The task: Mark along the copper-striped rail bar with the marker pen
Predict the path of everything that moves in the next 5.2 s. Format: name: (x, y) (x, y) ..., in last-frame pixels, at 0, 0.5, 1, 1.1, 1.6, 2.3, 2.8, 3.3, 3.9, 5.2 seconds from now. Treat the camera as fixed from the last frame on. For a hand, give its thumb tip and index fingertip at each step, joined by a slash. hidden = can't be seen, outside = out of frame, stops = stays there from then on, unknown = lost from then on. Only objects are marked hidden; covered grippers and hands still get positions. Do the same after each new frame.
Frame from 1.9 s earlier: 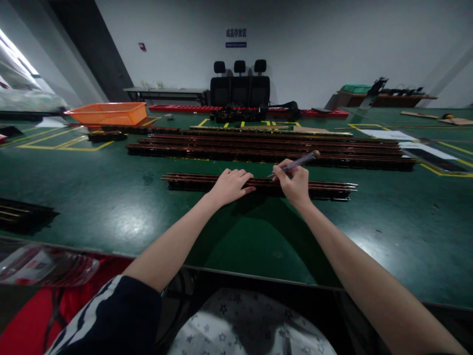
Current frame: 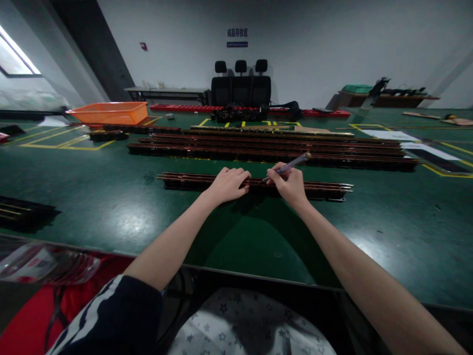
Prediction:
copper-striped rail bar: (254, 185) (253, 185) (253, 185) (251, 186) (250, 185) (249, 185) (246, 185) stops

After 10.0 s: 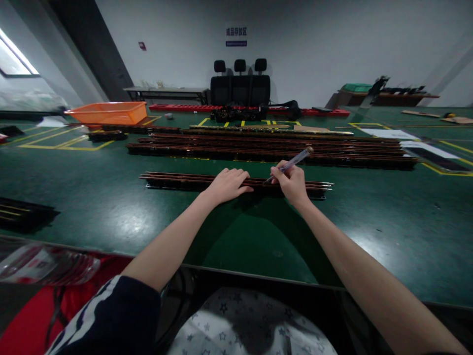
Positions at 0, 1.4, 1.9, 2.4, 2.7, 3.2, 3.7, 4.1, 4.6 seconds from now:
copper-striped rail bar: (236, 184) (232, 185) (233, 185) (233, 185) (233, 184) (233, 185) (233, 184) (233, 185) (227, 185)

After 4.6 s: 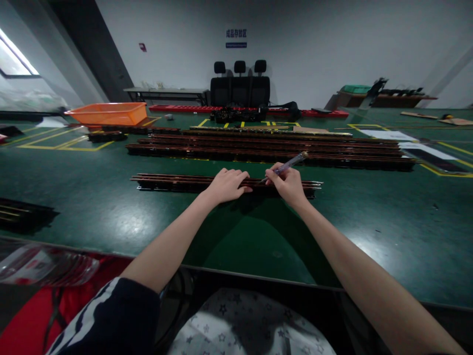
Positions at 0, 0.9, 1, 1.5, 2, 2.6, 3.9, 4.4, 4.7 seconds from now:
right hand: (265, 170)/(267, 177) (270, 169)/(272, 177) stops

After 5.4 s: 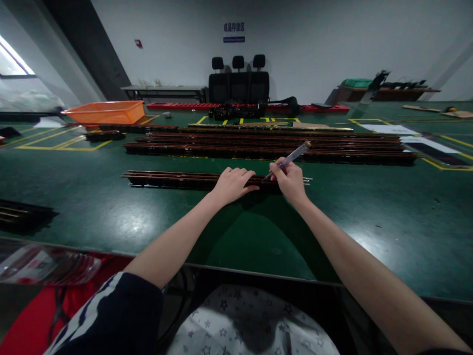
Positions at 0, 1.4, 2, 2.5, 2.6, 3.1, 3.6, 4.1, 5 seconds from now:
copper-striped rail bar: (217, 181) (212, 181) (210, 181) stops

